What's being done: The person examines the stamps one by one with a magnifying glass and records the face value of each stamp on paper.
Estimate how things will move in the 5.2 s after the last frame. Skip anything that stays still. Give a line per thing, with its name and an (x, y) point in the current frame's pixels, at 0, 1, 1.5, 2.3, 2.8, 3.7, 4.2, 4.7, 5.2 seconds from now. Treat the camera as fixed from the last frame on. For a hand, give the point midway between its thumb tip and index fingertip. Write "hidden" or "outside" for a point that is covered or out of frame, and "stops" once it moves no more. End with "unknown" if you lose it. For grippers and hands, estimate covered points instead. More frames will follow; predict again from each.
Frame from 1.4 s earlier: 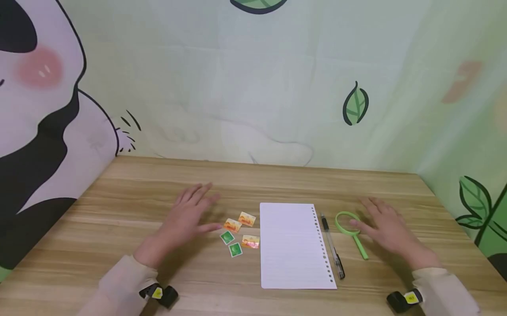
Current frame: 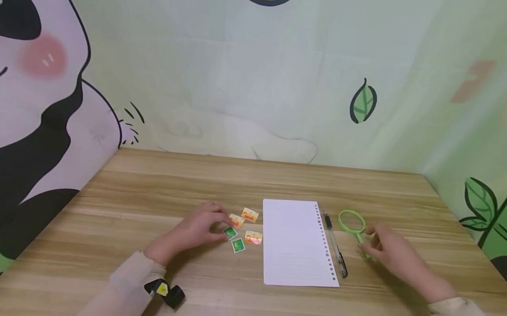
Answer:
green magnifying glass: (355, 227) (354, 222) (338, 199) (270, 214) (248, 226) (237, 237) (238, 238) (242, 233) (271, 214)
right hand: (350, 235) (355, 236) (342, 217) (286, 224) (266, 232) (258, 237) (260, 237) (262, 234) (285, 222)

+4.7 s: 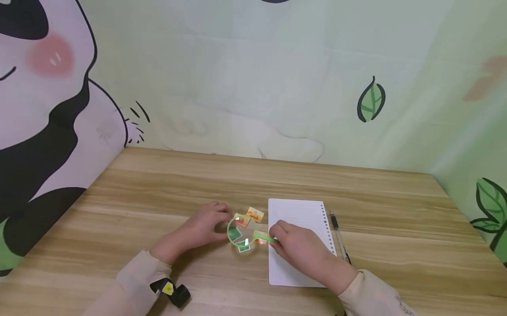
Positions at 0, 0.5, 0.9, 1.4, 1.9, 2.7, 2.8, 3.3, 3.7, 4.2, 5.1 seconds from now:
green magnifying glass: (249, 233) (281, 217) (329, 207) (364, 213) (372, 224) (375, 237) (380, 232) stops
black and clear pen: (341, 241) (341, 241) (341, 241) (341, 241) (341, 241) (341, 241) (341, 241) (341, 241) (341, 241) (343, 250) (343, 232)
left hand: (233, 225) (235, 220) (242, 214) (256, 224) (266, 230) (269, 234) stops
right hand: (268, 234) (291, 222) (319, 216) (348, 224) (360, 233) (362, 243) (363, 239) (340, 224) (327, 224) (324, 224) (325, 213)

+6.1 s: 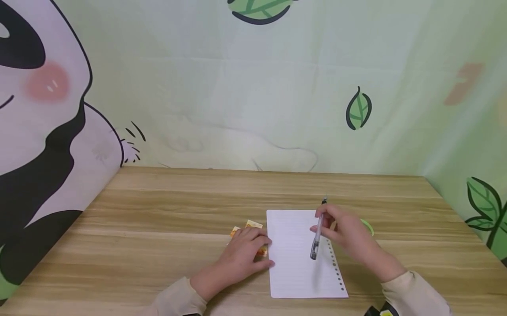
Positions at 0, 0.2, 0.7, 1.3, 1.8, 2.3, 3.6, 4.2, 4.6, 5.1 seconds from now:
black and clear pen: (319, 229) (334, 229) (335, 223) (334, 218) (313, 224) stops
right hand: (307, 219) (308, 217) (304, 204) (295, 203) (278, 216) (278, 223) (281, 224) stops

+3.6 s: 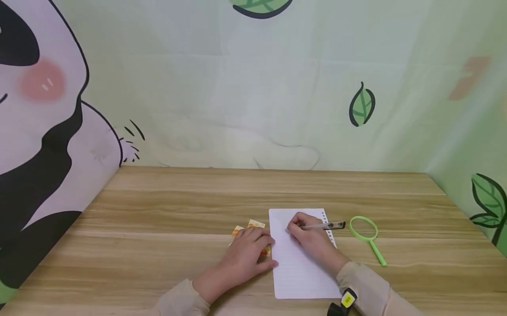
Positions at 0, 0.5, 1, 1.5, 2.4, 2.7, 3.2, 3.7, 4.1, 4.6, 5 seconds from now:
right hand: (283, 223) (284, 224) (286, 222) (286, 222) (286, 223) (288, 222) (287, 222) (286, 222) (287, 220) (286, 217) (292, 215)

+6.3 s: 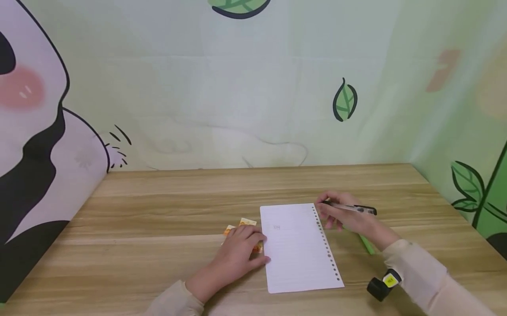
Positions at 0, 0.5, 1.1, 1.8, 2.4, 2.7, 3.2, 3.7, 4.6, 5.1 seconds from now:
green magnifying glass: (365, 242) (365, 242) (365, 242) (365, 242) (365, 242) (365, 242) (365, 242) (365, 242) (348, 227) (347, 220)
black and clear pen: (348, 207) (334, 219) (341, 224) (343, 232) (339, 246) (338, 247) (331, 255) stops
right hand: (308, 203) (321, 203) (328, 195) (322, 202) (318, 217) (317, 218) (331, 211) (350, 225) (355, 237) (357, 230)

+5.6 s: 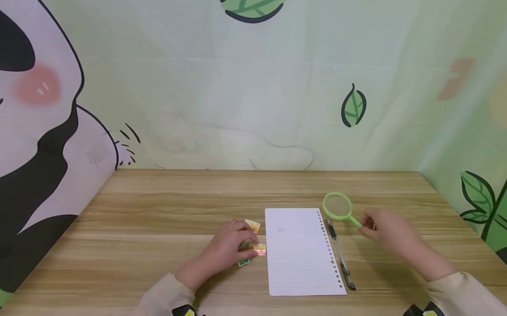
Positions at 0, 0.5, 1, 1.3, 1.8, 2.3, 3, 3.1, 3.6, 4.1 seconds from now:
green magnifying glass: (343, 211) (310, 219) (283, 238) (274, 245) (268, 250) (267, 251) (278, 240) (283, 235) (315, 217) (347, 219)
left hand: (255, 243) (254, 242) (255, 243) (252, 241) (253, 241) (253, 242) (254, 240) (256, 239) (264, 242) (265, 244)
right hand: (348, 224) (321, 229) (298, 242) (291, 247) (286, 249) (286, 249) (295, 241) (298, 239) (322, 230) (349, 235)

